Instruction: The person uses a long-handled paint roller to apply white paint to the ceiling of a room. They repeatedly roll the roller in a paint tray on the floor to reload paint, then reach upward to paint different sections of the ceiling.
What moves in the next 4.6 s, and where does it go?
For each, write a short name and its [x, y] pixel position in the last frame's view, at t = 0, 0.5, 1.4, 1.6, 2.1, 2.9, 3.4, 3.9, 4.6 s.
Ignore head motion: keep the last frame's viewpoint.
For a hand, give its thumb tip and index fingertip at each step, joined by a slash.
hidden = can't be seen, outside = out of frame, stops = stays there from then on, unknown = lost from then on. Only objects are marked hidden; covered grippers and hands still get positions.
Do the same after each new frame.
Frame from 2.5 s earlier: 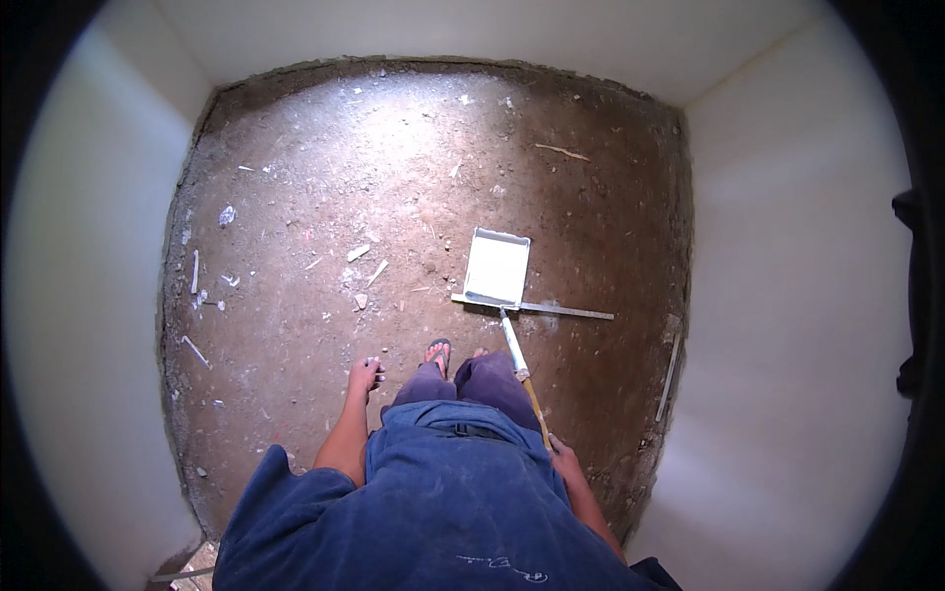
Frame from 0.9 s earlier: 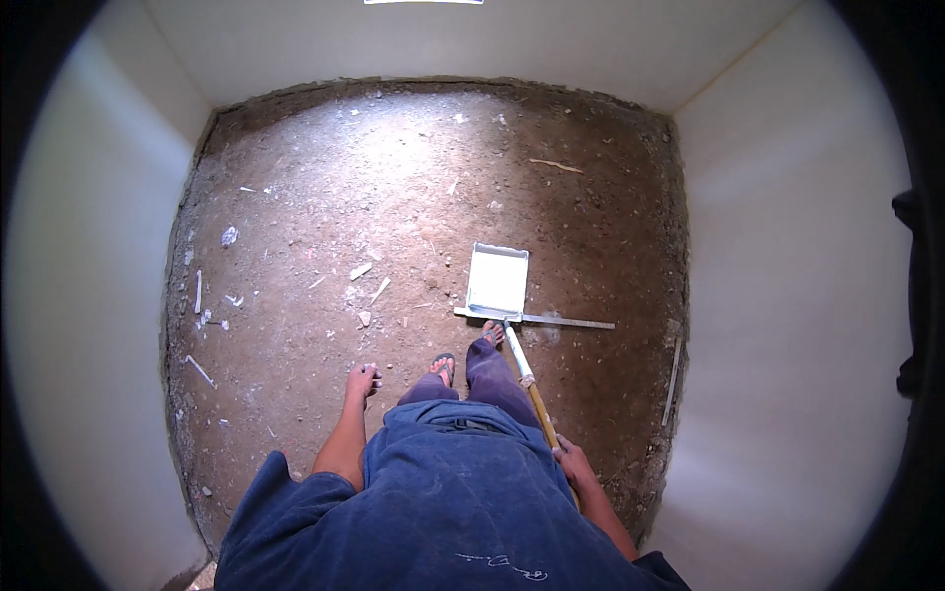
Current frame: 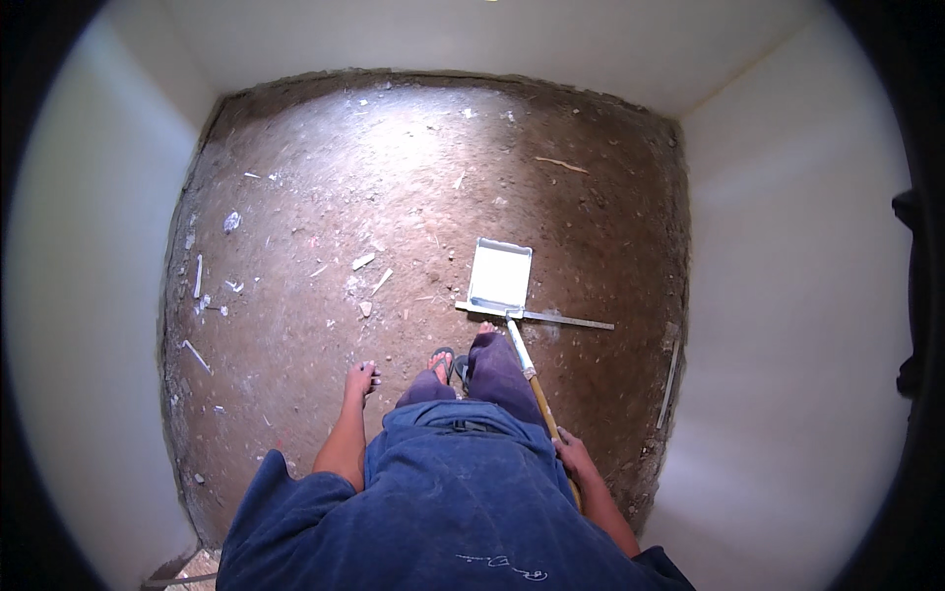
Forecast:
long-handled paint roller: [543, 406] [542, 403] [542, 405] [544, 407] [562, 403] [557, 397] [550, 413] [563, 413] outside
left hand: [372, 361]/[375, 367] [372, 366]/[375, 371] [376, 360]/[379, 366] [375, 364]/[378, 369] [374, 353]/[376, 359] [370, 357]/[373, 362] [372, 370]/[374, 375] [359, 361]/[364, 366] outside
right hand: [551, 440]/[557, 426] [551, 438]/[557, 426] [550, 441]/[557, 428] [554, 444]/[560, 427] [577, 434]/[578, 421] [570, 431]/[571, 418] [562, 452]/[566, 440] [577, 447]/[580, 439] [593, 392]/[593, 383]

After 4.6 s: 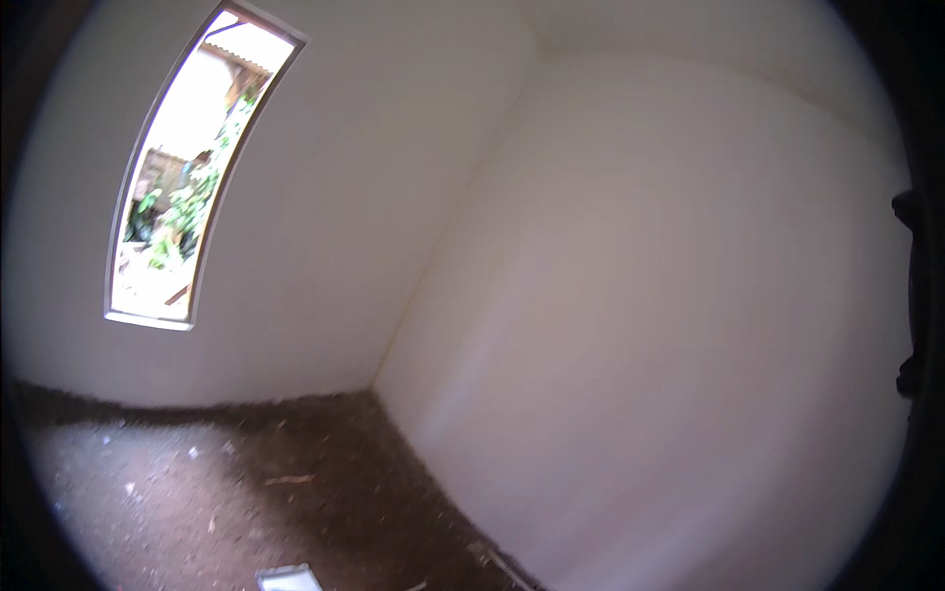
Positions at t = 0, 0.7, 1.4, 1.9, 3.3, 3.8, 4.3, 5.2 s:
long-handled paint roller: hidden hidden hidden [500, 517] hidden hidden hidden [175, 31]

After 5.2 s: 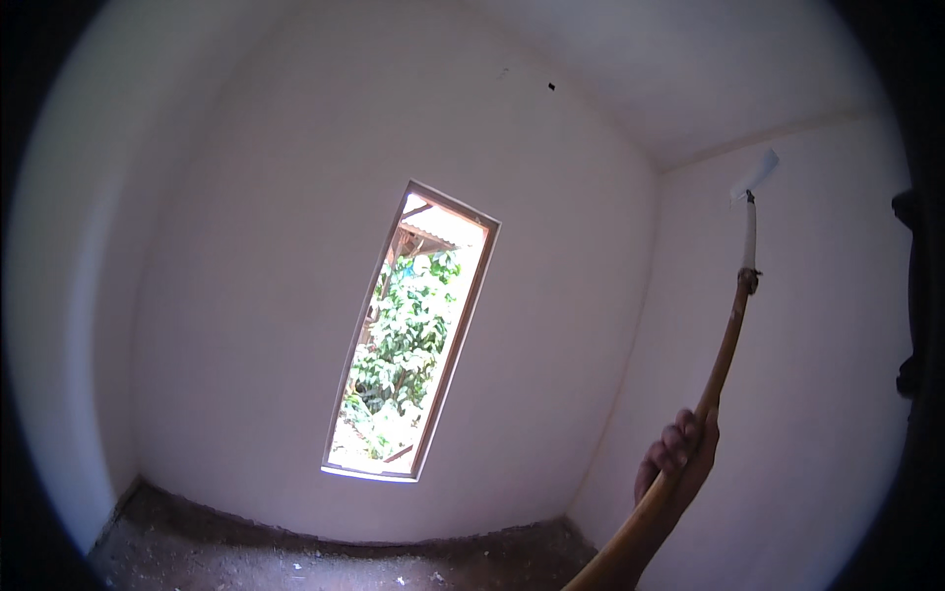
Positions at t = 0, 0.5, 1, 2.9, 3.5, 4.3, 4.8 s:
long-handled paint roller: [709, 402] [585, 328] [522, 437] [576, 351] [559, 369] [571, 307] [570, 291]
right hand: [718, 414]/[694, 426] [588, 343]/[575, 331] [495, 460]/[461, 464] [563, 353]/[578, 347] [542, 389]/[551, 385] [576, 293]/[582, 287] [573, 276]/[579, 271]

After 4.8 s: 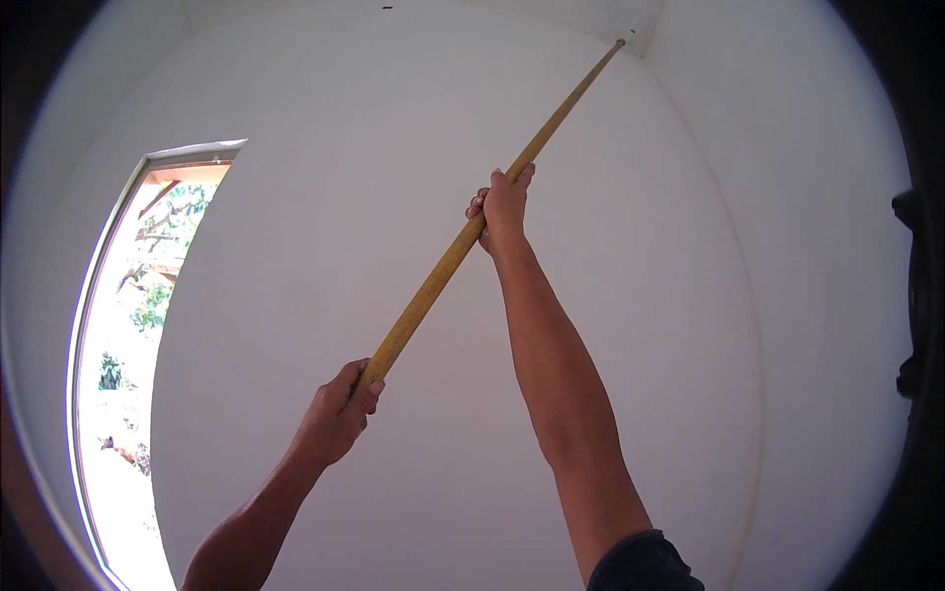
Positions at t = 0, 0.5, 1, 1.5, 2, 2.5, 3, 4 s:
long-handled paint roller: [492, 210] [505, 191] [520, 186] [499, 191] [500, 191] [495, 192] [565, 194] outside
left hand: [379, 380]/[376, 376] [416, 333]/[410, 335] [436, 316]/[430, 321] [438, 318]/[437, 324] [426, 324]/[427, 328] [405, 346]/[407, 355] [395, 509]/[389, 493] unknown
right hand: [496, 174]/[531, 169] [502, 167]/[532, 163] [507, 166]/[534, 162] [493, 180]/[518, 172] [492, 178]/[519, 168] [483, 174]/[514, 160] [530, 152]/[567, 141] [193, 173]/[491, 82]

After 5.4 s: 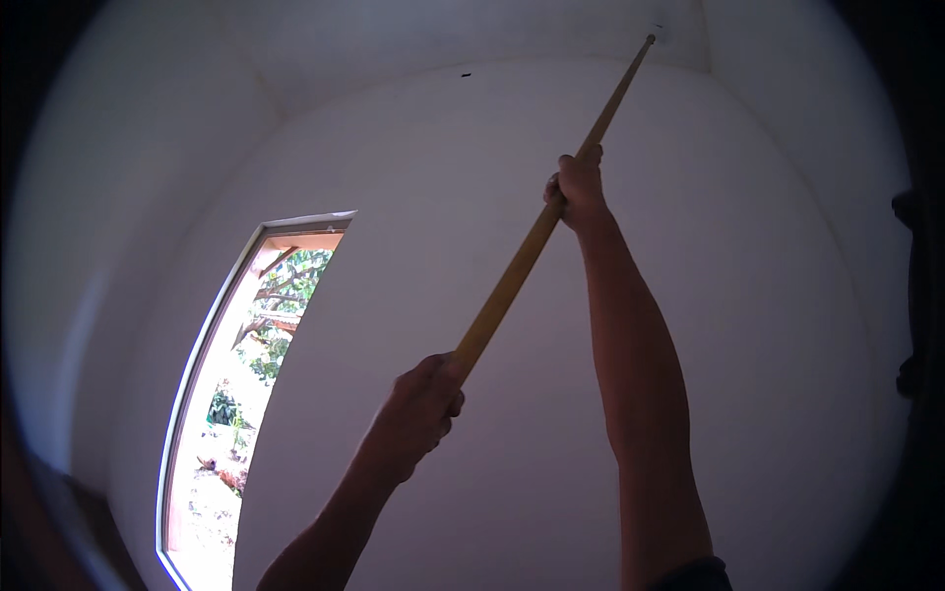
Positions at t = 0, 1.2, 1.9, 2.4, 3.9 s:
long-handled paint roller: [561, 199] [494, 192] hidden hidden [159, 236]
left hand: [460, 355]/[464, 384] [321, 496]/[327, 480] unknown
right hand: [559, 160]/[583, 149] [486, 172]/[551, 149] [70, 259]/[293, 70] [37, 373]/[67, 205] [206, 204]/[264, 169]

